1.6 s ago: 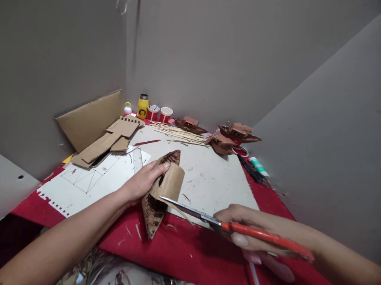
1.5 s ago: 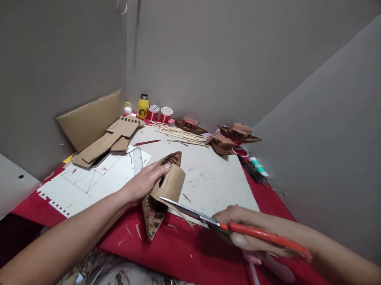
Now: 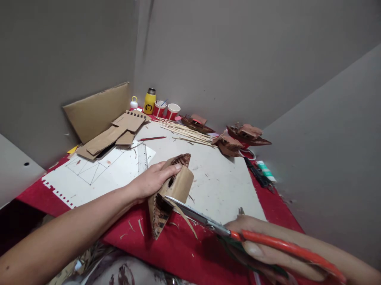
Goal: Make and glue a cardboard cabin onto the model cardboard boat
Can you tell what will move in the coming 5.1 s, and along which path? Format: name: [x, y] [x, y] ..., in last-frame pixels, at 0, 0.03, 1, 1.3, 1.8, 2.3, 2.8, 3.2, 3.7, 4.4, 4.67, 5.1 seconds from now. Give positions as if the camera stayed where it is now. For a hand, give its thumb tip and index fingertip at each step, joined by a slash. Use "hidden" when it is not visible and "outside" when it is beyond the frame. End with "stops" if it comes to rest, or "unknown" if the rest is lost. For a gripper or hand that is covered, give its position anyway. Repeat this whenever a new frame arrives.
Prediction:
cardboard boat with tan cabin roof: [170, 193] [170, 193] [169, 193] [169, 194] [169, 194] [157, 164] [154, 163] [154, 164] [158, 172] [159, 177] [165, 192] [170, 144]
scissors with orange and green handles: [231, 234] [231, 234] [230, 236] [229, 236] [229, 248] [210, 200] [200, 176] [199, 175] [204, 177] [218, 181] stops
left hand: [183, 164]/[185, 169] [183, 164]/[185, 169] [183, 165]/[185, 169] [184, 167]/[185, 172] [184, 167]/[184, 172] [154, 135]/[172, 147] [149, 134]/[173, 147] [152, 136]/[174, 149] [157, 143]/[175, 156] [159, 144]/[185, 163] [167, 152]/[186, 172] [143, 132]/[165, 138]

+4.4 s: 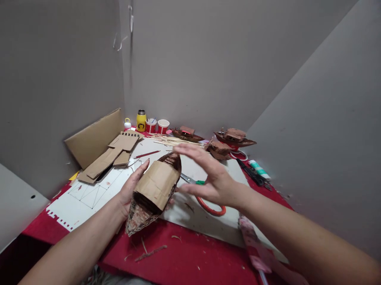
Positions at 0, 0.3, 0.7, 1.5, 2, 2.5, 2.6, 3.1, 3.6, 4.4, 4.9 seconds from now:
cardboard boat with tan cabin roof: [155, 192] [162, 206] [161, 160] [156, 189] [160, 194] [161, 194] [161, 194] [160, 196] [154, 194] [155, 195] [148, 185]
left hand: [151, 161]/[176, 176] [159, 168]/[179, 184] [136, 153]/[155, 155] [145, 159]/[161, 163] [150, 162]/[159, 161] [153, 163]/[163, 162] [155, 164]/[165, 162] [156, 163]/[167, 164] [151, 162]/[166, 169] [152, 161]/[174, 179] [140, 157]/[165, 165]
right hand: [178, 190]/[172, 150] [179, 162]/[170, 154] [181, 165]/[181, 164] [187, 163]/[183, 164] [163, 174]/[165, 176] [165, 174]/[168, 181] [165, 174]/[169, 181] [176, 162]/[175, 171] [184, 162]/[178, 162] [177, 170]/[172, 174] outside

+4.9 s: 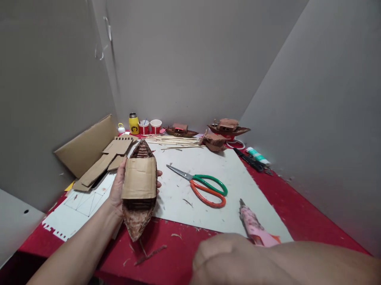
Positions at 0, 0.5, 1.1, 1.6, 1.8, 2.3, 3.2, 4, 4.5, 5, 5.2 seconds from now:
cardboard boat with tan cabin roof: [140, 185] [140, 179] [145, 177] [159, 183] [163, 187] [162, 188] [147, 198] [137, 196] [141, 194] [141, 196] [142, 198]
scissors with orange and green handles: [194, 180] [194, 180] [194, 180] [194, 180] [194, 180] [194, 180] [194, 180] [194, 178] [192, 179] [230, 190] [215, 199]
left hand: [129, 158]/[155, 163] [123, 155]/[148, 157] [125, 161]/[138, 152] [157, 187]/[149, 157] [164, 194]/[154, 166] [163, 192]/[156, 172] [138, 165]/[155, 170] [147, 171]/[161, 180] [140, 164]/[164, 169] [133, 160]/[162, 173] [133, 161]/[164, 177]

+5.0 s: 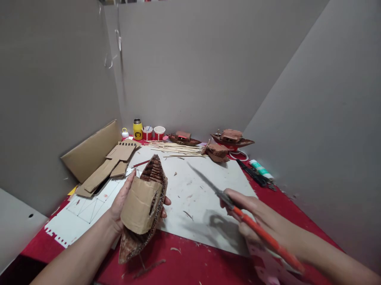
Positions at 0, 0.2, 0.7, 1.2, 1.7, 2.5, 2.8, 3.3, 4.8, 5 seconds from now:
cardboard boat with tan cabin roof: [143, 208] [144, 211] [146, 217] [147, 221] [153, 222] [160, 216] [157, 217] [155, 221] stops
scissors with orange and green handles: [232, 207] [217, 217] [211, 213] [221, 215] [219, 218] [208, 215] [210, 218] [223, 233] [217, 237] [216, 236]
left hand: [137, 171]/[165, 186] [137, 172]/[166, 190] [140, 176]/[169, 191] [145, 179]/[170, 194] [154, 184]/[170, 199] [170, 209]/[166, 203] [167, 208]/[158, 207] [160, 220]/[155, 217] [158, 234]/[158, 227] [158, 233]/[156, 227]
right hand: [227, 220]/[227, 212] [216, 237]/[226, 226] [212, 233]/[222, 216] [228, 227]/[243, 221] [225, 233]/[241, 229] [213, 228]/[226, 225] [216, 232]/[230, 227] [227, 243]/[240, 240] [220, 246]/[237, 245] unknown

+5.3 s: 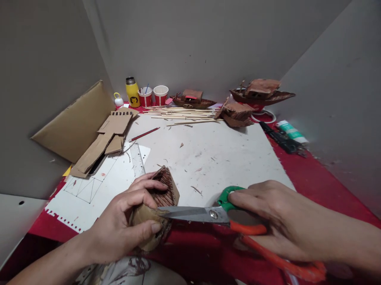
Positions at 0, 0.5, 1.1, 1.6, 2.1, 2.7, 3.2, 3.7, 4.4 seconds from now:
cardboard boat with tan cabin roof: [153, 211] [153, 211] [154, 210] [154, 209] [171, 206] [175, 212] [169, 187] [134, 171] [137, 155]
scissors with orange and green handles: [228, 217] [226, 218] [224, 215] [222, 215] [198, 179] [179, 151] [180, 123] [197, 132] [193, 151]
left hand: [161, 227]/[156, 219] [160, 225]/[152, 215] [164, 223]/[156, 211] [164, 222]/[155, 210] [156, 196]/[154, 172] [163, 193]/[161, 181] [153, 168]/[170, 169] [124, 147]/[153, 162] [122, 133]/[156, 147]
right hand: [232, 226]/[251, 226] [228, 229]/[245, 226] stops

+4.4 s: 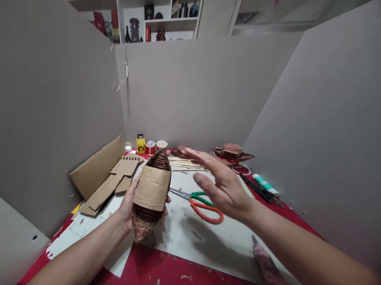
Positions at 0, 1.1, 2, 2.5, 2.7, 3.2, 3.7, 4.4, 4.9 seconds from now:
cardboard boat with tan cabin roof: [152, 192] [149, 214] [167, 185] [172, 217] [175, 218] [175, 219] [177, 223] [178, 224] [174, 209]
left hand: [143, 175]/[166, 187] [147, 183]/[162, 185] [139, 182]/[139, 161] [156, 195]/[157, 185] [160, 210]/[162, 197] [163, 209]/[167, 213] [160, 211]/[164, 217] [163, 216]/[175, 217] [164, 207]/[167, 206]
right hand: [190, 176]/[182, 154] [148, 209]/[140, 199] [180, 195]/[181, 193] [190, 213]/[188, 210] [198, 211]/[193, 208] [185, 212]/[179, 204] [186, 212]/[184, 214] outside/[181, 268] [205, 200]/[197, 191]

